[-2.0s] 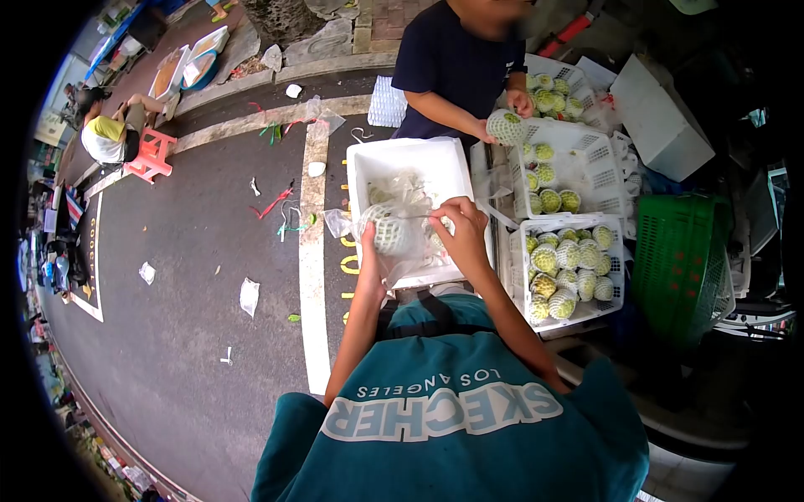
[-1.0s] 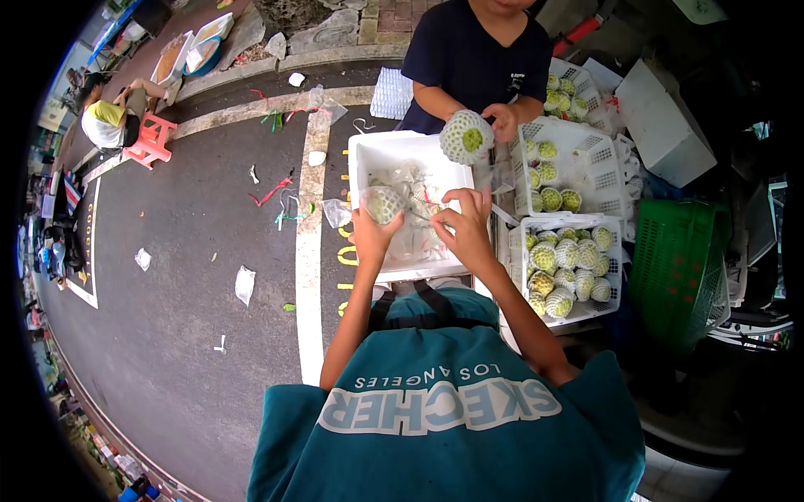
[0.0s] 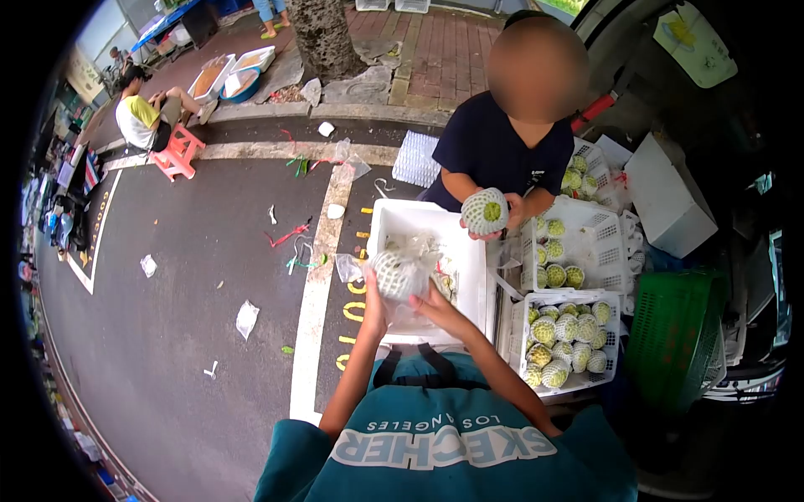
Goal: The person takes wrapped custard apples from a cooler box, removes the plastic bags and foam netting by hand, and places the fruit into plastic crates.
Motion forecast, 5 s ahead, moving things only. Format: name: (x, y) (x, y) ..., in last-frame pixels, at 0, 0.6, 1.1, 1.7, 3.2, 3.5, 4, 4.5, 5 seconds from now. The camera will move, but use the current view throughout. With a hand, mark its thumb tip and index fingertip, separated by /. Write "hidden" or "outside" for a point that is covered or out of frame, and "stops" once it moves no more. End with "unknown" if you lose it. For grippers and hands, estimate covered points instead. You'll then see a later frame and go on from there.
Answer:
custard apple in white foam net: (397, 275) (416, 247) (427, 275) (430, 270) (469, 253) (464, 251) (420, 263) (433, 280) (446, 291)
clear plastic bag: (401, 276) (415, 256) (423, 278) (424, 276) (463, 250) (459, 253) (425, 273) (432, 286) (446, 292)
left hand: (366, 268)/(388, 261) (378, 251)/(377, 237) (407, 264)/(400, 261) (390, 253)/(389, 253) (451, 273)/(450, 269) (465, 301)/(462, 292) (396, 245)/(420, 244) (396, 257)/(411, 259) (438, 265)/(440, 267)
right hand: (410, 296)/(415, 272) (427, 267)/(442, 234) (422, 298)/(439, 251) (435, 298)/(446, 252) (462, 274)/(489, 236) (460, 264)/(491, 231) (442, 312)/(467, 237) (442, 293)/(448, 260) (474, 285)/(431, 280)

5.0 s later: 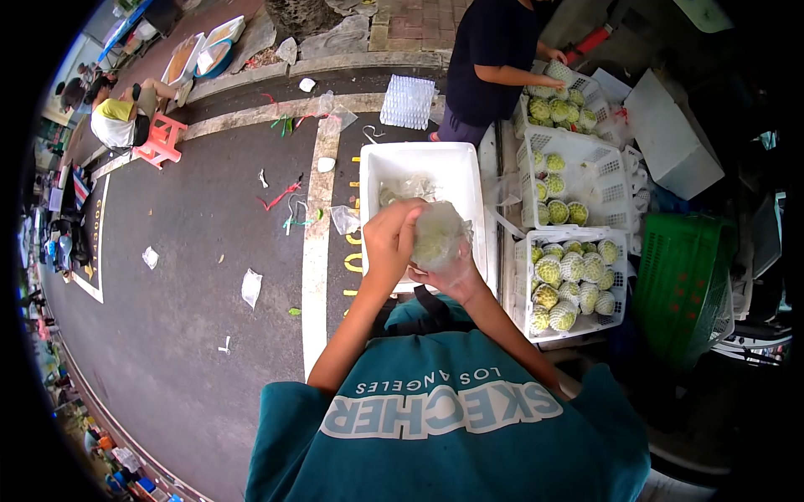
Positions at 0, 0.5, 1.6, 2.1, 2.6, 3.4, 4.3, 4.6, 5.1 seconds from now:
custard apple in white foam net: (435, 235) (448, 220) (445, 216) (463, 210) (492, 204) (376, 223) (566, 244) (588, 199) (569, 189)
clear plastic bag: (435, 236) (432, 226) (427, 221) (416, 219) (434, 244) (427, 238) stops
left hand: (418, 207)/(421, 210) (425, 201)/(432, 191) (405, 199)/(418, 194) (406, 204)/(416, 203) (439, 246)/(440, 217) (338, 221)/(363, 202) (491, 276)/(494, 259) (435, 286)/(432, 274) (379, 238)/(361, 228)
right hand: (464, 227)/(419, 224) (448, 250)/(471, 190) (453, 224)/(468, 203) (471, 220)/(461, 199) (513, 219)/(482, 194) (430, 251)/(452, 214) (564, 249)/(560, 244) (578, 210)/(596, 194) (567, 198)/(575, 179)

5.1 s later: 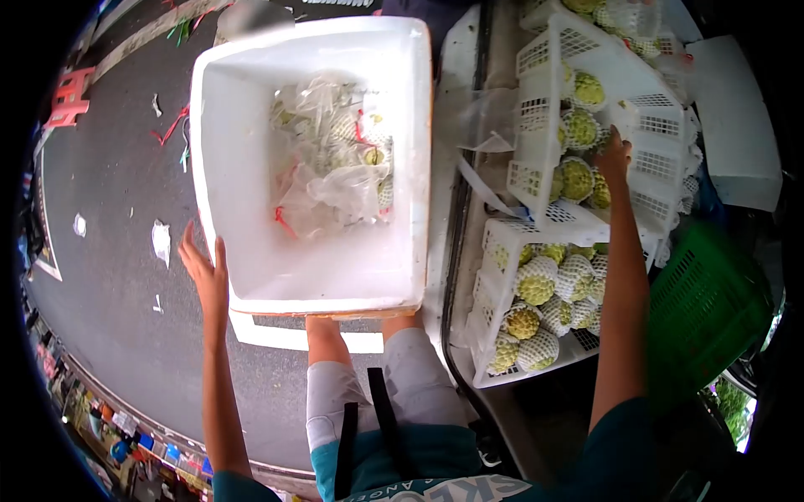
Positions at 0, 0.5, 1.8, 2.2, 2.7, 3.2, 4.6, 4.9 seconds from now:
custard apple in white foam net: (602, 142) (612, 125) stops
left hand: (219, 239)/(190, 223) (206, 188)/(192, 176) (210, 192)/(197, 179) (212, 193)/(197, 179) (211, 197)/(199, 183) (216, 200)/(200, 186) (107, 452)/(118, 383) unknown
right hand: (591, 152)/(612, 126) (345, 191)/(342, 166) (334, 124)/(337, 120) (326, 242)/(341, 224) (291, 114)/(298, 111) (290, 116)/(298, 120) (237, 501)/(240, 501) (325, 449)/(341, 414)

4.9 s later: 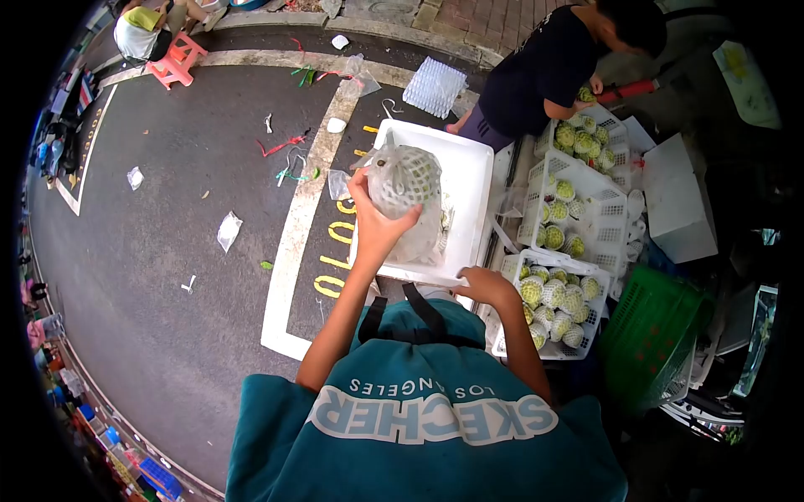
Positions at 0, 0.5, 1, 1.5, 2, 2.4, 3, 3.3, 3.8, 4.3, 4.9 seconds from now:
green custard apple: (404, 179) (417, 196) (421, 209) (416, 234) (375, 228) (392, 227) (396, 233) (405, 234) (415, 238) stops
clear plastic bag: (404, 195) (415, 203) (413, 209) (412, 223) (373, 229) (397, 216) (408, 217) (409, 220) (414, 233) (404, 233) (409, 225)
white foam net sleeve: (404, 181) (414, 200) (416, 211) (413, 236) (373, 230) (391, 230) (394, 235) (403, 236) (414, 239) stops
thin gray tie strip: (388, 142) (431, 156) (432, 175) (504, 170) (495, 156) hidden hidden hidden hidden hidden hidden
left hand: (421, 210)/(371, 168) (427, 228)/(397, 173) (418, 237)/(407, 185) (411, 260)/(410, 211) (392, 253)/(358, 212) (399, 250)/(372, 202) (399, 258)/(384, 210) (400, 259)/(393, 211) (405, 266)/(409, 215) (413, 249)/(406, 190) (403, 224)/(402, 222)
right hand: (454, 287)/(461, 276) (451, 203)/(459, 186) (443, 182)/(449, 175) (547, 136)/(540, 135) (502, 153)/(500, 150) (433, 210)/(439, 205) (452, 230)/(457, 225) (438, 232)/(439, 222) (422, 257)/(419, 205) (437, 233)/(426, 207) (452, 213)/(413, 209)

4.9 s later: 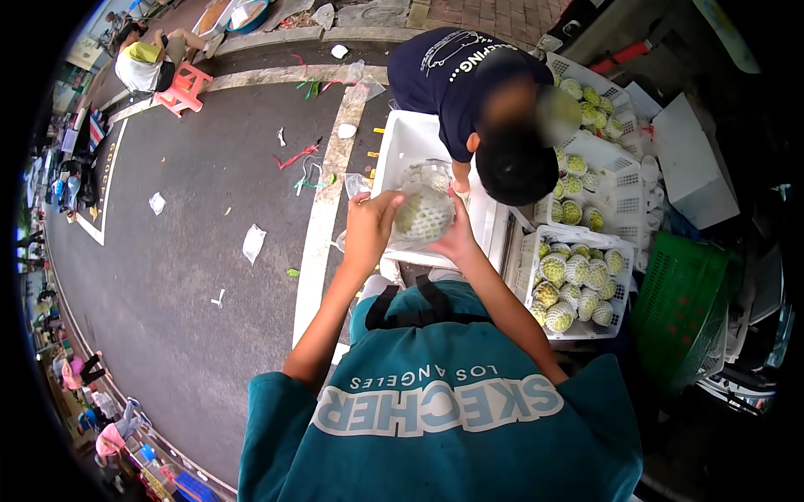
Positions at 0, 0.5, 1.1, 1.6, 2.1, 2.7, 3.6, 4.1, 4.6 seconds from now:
green custard apple: (423, 215) (414, 232) (462, 238) (491, 247) (453, 227) (444, 224) (447, 233) (545, 273) (478, 300)
clear plastic bag: (420, 211) (412, 228) (401, 209) (420, 208) (420, 208) (420, 208) (420, 208) (420, 208) hidden
white foam net sleeve: (423, 217) (425, 234) (462, 240) (480, 259) (450, 210) (469, 207) (447, 209) stops
left hand: (401, 198)/(401, 198) (389, 216)/(395, 221) (362, 187)/(364, 191) (479, 227)/(467, 212) (427, 210)/(439, 216) (399, 217)/(398, 214) (432, 214)/(449, 211) (457, 258)/(454, 253) (440, 218)/(430, 207)
right hand: (452, 188)/(415, 189) (423, 202)/(391, 207) (478, 215)/(442, 219) (513, 226)/(491, 225) (444, 228)/(459, 208) (445, 224)/(450, 209) (474, 224)/(443, 222) (562, 269)/(542, 262) (494, 298)/(474, 291)

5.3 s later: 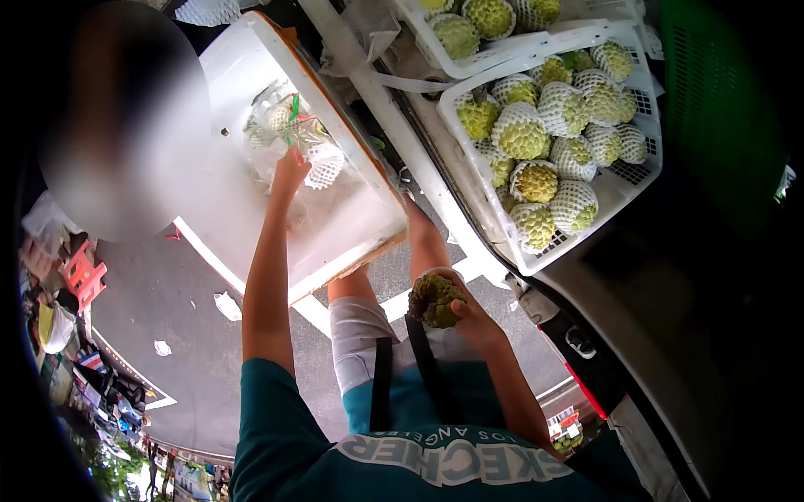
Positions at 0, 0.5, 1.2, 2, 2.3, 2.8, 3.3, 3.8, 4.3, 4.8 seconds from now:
green custard apple: (437, 300) (418, 367) (240, 484) (169, 463) (169, 469) outside (238, 497) (363, 452) outside outside
white foam net sleeve: (323, 166) (333, 300) (237, 448) (159, 486) (156, 498) (168, 429) outside (338, 485) outside outside
left hand: (305, 161)/(300, 156) (285, 295)/(286, 278) (207, 435)/(198, 403) (181, 478)/(179, 475) outside/(176, 501) (169, 429)/(169, 390) (179, 452)/(200, 412) (271, 460)/(286, 373) (331, 276)/(329, 258) outside
right hand: (455, 303)/(433, 274) (459, 414)/(399, 296) outside/(194, 426) (198, 458)/(132, 461) (200, 466)/(127, 460) outside outside outside/(376, 380) (544, 5)/outside outside

